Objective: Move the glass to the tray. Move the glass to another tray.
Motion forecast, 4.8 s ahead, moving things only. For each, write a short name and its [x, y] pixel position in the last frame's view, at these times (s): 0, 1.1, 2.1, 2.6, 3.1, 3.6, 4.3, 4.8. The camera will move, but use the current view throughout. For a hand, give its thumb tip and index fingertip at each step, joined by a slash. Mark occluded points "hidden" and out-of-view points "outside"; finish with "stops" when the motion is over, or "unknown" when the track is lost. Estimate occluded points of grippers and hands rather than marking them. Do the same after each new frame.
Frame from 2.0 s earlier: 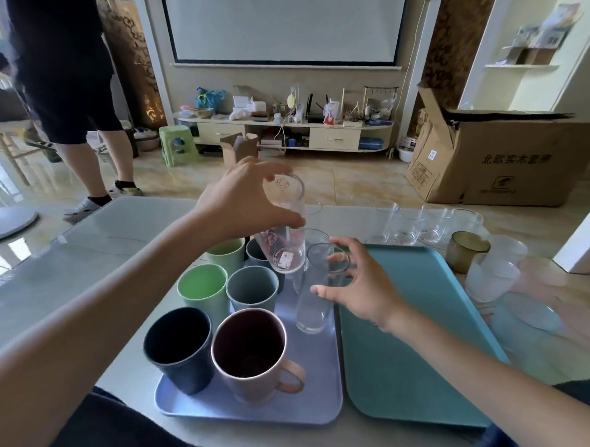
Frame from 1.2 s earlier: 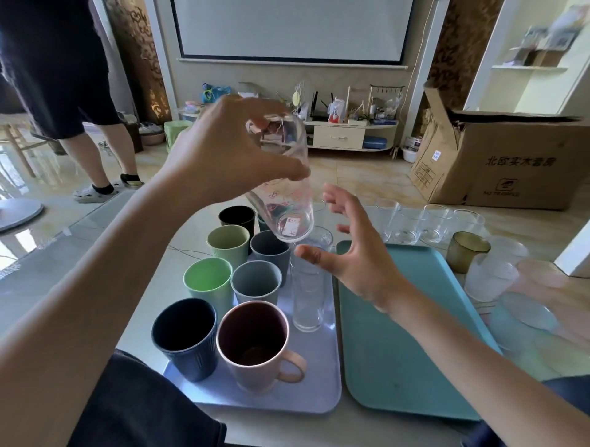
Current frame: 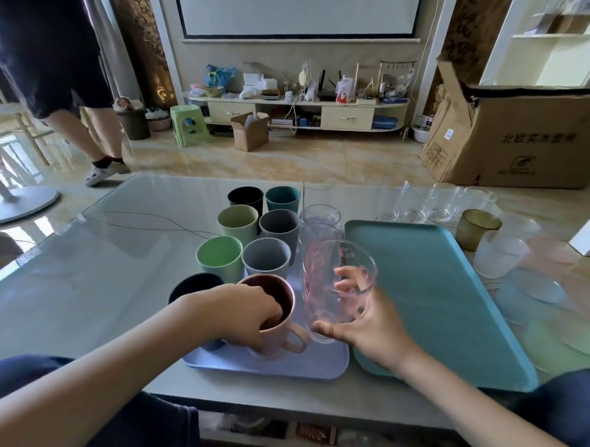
clear measuring cup with pink print: [336, 290] [317, 304] [307, 284] [301, 260] [297, 257] stops
tall clear glass: [318, 249] [318, 249] [311, 239] [303, 222] stops
pink mug: [271, 316] [257, 314] [252, 292] [251, 269] stops
lavender tray: [281, 309] [270, 305] [268, 285] [264, 259] stops
teal tray: [424, 295] [424, 295] [424, 295] [424, 295] [424, 295] [424, 295] [413, 304] [417, 297]
left hand: [266, 341]/[265, 328] [167, 256]/[178, 255] [188, 303]/[192, 300] [191, 285]/[199, 280] [157, 246]/[172, 242] [250, 198]/[267, 189] [364, 255]/[359, 234] [345, 250]/[348, 226]
right hand: [312, 330]/[331, 275] [338, 350]/[358, 369] [323, 338]/[314, 364] [316, 304]/[308, 326] [345, 296]/[336, 306] [442, 266]/[434, 277] [454, 221]/[455, 208] [380, 194]/[390, 175]

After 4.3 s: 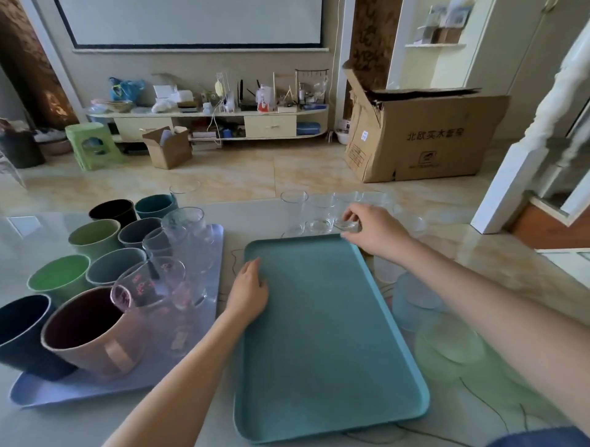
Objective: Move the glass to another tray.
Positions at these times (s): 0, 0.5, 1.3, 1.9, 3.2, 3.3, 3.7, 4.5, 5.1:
teal tray: [318, 327] [318, 315] [314, 312] stops
slim clear glass: [294, 213] [290, 211] [258, 235] stops
short clear glass: [319, 216] [319, 216] [319, 216] [319, 213] [261, 273] [260, 271] stops
short clear glass: [346, 211] [346, 211] [346, 211] [346, 211] [346, 211] [346, 211] [346, 211] [339, 210] [294, 216]
left hand: [262, 282]/[257, 258] [244, 279]/[247, 250] [244, 279]/[248, 258] [242, 280]/[245, 256] [239, 307]/[250, 274] [240, 307]/[248, 274] [243, 297]/[248, 271] [244, 297]/[244, 269] [243, 297]/[244, 269]
right hand: [342, 233]/[343, 219] [279, 209]/[289, 188] [245, 239]/[253, 208] [311, 219]/[321, 190] [249, 280]/[262, 234] [247, 270]/[266, 230] [331, 218]/[335, 189] [328, 219]/[328, 193] [283, 225]/[278, 199]

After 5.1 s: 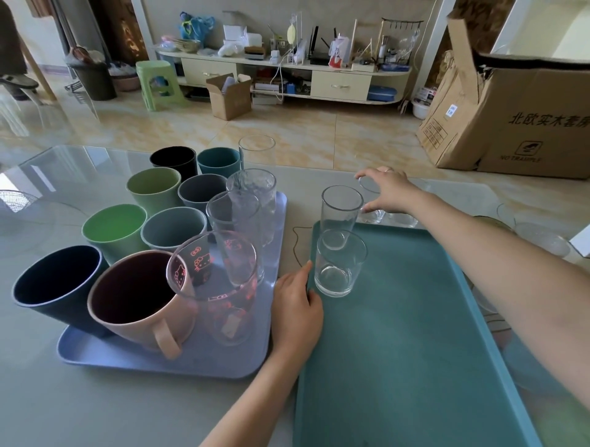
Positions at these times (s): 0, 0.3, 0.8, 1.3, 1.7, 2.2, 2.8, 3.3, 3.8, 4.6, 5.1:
teal tray: [396, 327] [396, 327] [396, 327] [396, 327] [396, 327] [396, 327] [396, 327] [396, 327] [396, 327] [393, 319] [370, 302]
short clear glass: [372, 199] [371, 187] [408, 323] [335, 347] [339, 321] stops
short clear glass: [403, 212] [403, 212] [403, 212] [403, 212] [403, 212] [403, 212] [412, 182] [440, 372] [340, 412] [325, 390] [325, 390]
left hand: [304, 290]/[309, 256] [303, 291]/[308, 256] [301, 321]/[307, 278] [303, 345]/[314, 300] [303, 346]/[318, 315] [305, 324]/[315, 287] [307, 319]/[313, 282] [301, 327]/[314, 302] [298, 363]/[308, 329] [292, 353]/[299, 330] outside/[314, 442]
right hand: [359, 209]/[357, 175] [359, 195]/[358, 158] [397, 333]/[375, 266] [333, 362]/[306, 295] [332, 322]/[331, 239] [388, 212]/[406, 157] [392, 192]/[404, 160] [415, 369]/[404, 295] [329, 436]/[306, 355] outside/[408, 428] [409, 410]/[369, 393]

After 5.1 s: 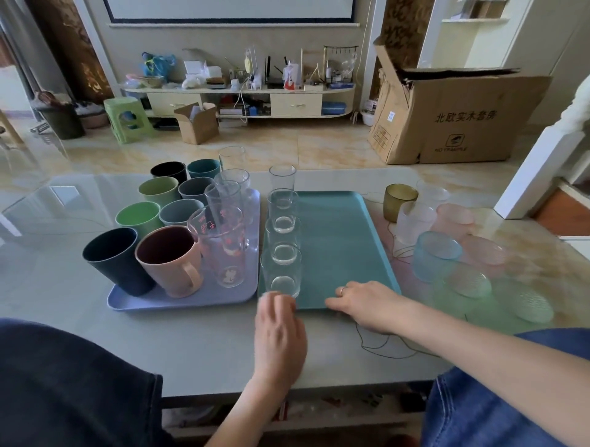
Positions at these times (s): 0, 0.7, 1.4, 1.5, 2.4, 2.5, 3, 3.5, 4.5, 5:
frosted blue cup: [435, 255] [435, 255] [407, 231] [398, 224] [346, 214] [343, 210] [323, 195] [312, 188] [318, 186] [318, 186]
frosted green cup: [516, 313] [516, 313] [516, 313] [516, 313] [516, 313] [516, 313] [516, 313] [516, 313] [516, 313] [498, 288]
frosted pink cup: [480, 257] [480, 257] [464, 253] [461, 251] [455, 247] [455, 247] [452, 247] [452, 242] [455, 248] [455, 248]
left hand: [285, 319]/[291, 307] [413, 254]/[442, 236] [402, 226]/[401, 230] [395, 220]/[391, 223] [337, 221]/[342, 217] [334, 218]/[338, 212] [323, 213]/[325, 196] [312, 203]/[313, 188] [336, 197]/[344, 184] [428, 210]/[445, 214]
right hand: [352, 299]/[329, 298] [505, 259]/[486, 245] [490, 264]/[468, 269] [489, 261]/[467, 267] [461, 265]/[455, 261] [460, 266]/[455, 259] [459, 268]/[452, 258] [452, 262]/[468, 258] [472, 253]/[458, 226] [475, 305]/[470, 274]

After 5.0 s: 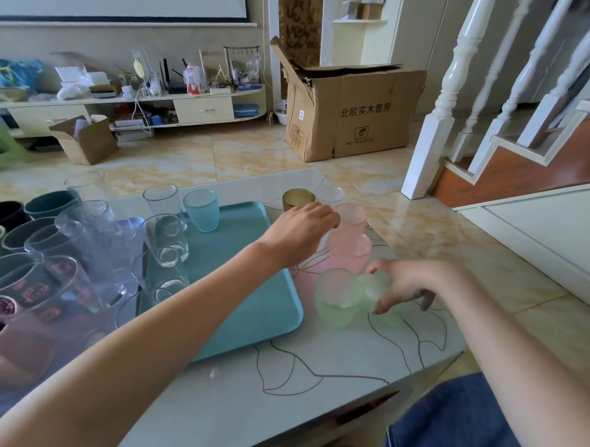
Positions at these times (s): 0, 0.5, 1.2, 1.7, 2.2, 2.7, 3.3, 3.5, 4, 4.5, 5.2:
frosted green cup: [382, 295] [357, 249] [214, 225] [209, 233] [206, 226] stops
frosted green cup: [338, 298] [338, 298] [338, 298] [338, 298] [338, 298] [338, 298] [324, 276] [286, 269] [238, 294] [217, 307] [212, 305]
frosted pink cup: [349, 253] [347, 250] [344, 247] [338, 246] [303, 242] [226, 253] [216, 261] [214, 255] stops
left hand: [312, 220]/[331, 220] [362, 271]/[371, 202] [233, 223]/[206, 201] [225, 222]/[200, 207] [301, 251]/[299, 224] [232, 255]/[223, 254] [232, 257]/[230, 238] [267, 289]/[271, 241] [229, 304]/[226, 287] [208, 329]/[204, 308] [266, 195]/[285, 191]
right hand: [371, 311]/[367, 275] [350, 216]/[342, 231] [330, 232]/[331, 214] [327, 253]/[334, 253] [310, 233]/[303, 237] [318, 300]/[306, 245] [312, 283]/[302, 254] [273, 272]/[276, 231] [249, 280]/[258, 239] [267, 282]/[266, 254] [349, 226]/[338, 208]

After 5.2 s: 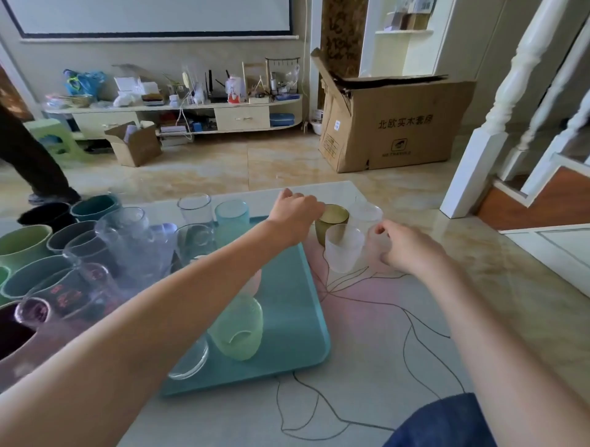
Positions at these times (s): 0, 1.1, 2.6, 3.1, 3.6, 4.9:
frosted pink cup: [381, 247] [380, 246] [283, 236] [282, 234] stops
amber glass cup: [332, 224] [273, 215] [270, 210] stops
frosted white cup: [344, 248] [344, 248] [342, 246] [298, 240] [284, 262] [276, 276]
frosted white cup: [364, 220] [364, 220] [364, 220] [364, 220] [363, 224] [314, 290]
left hand: [299, 212]/[320, 208] [273, 220]/[269, 213] [280, 242]/[275, 238] [307, 249]/[305, 242] [293, 276]/[287, 267] [213, 284]/[234, 284]
right hand: [387, 252]/[375, 230] [372, 262]/[370, 250] [353, 257]/[342, 250] [318, 241]/[313, 232] [379, 234]/[374, 213] [320, 309]/[331, 312]

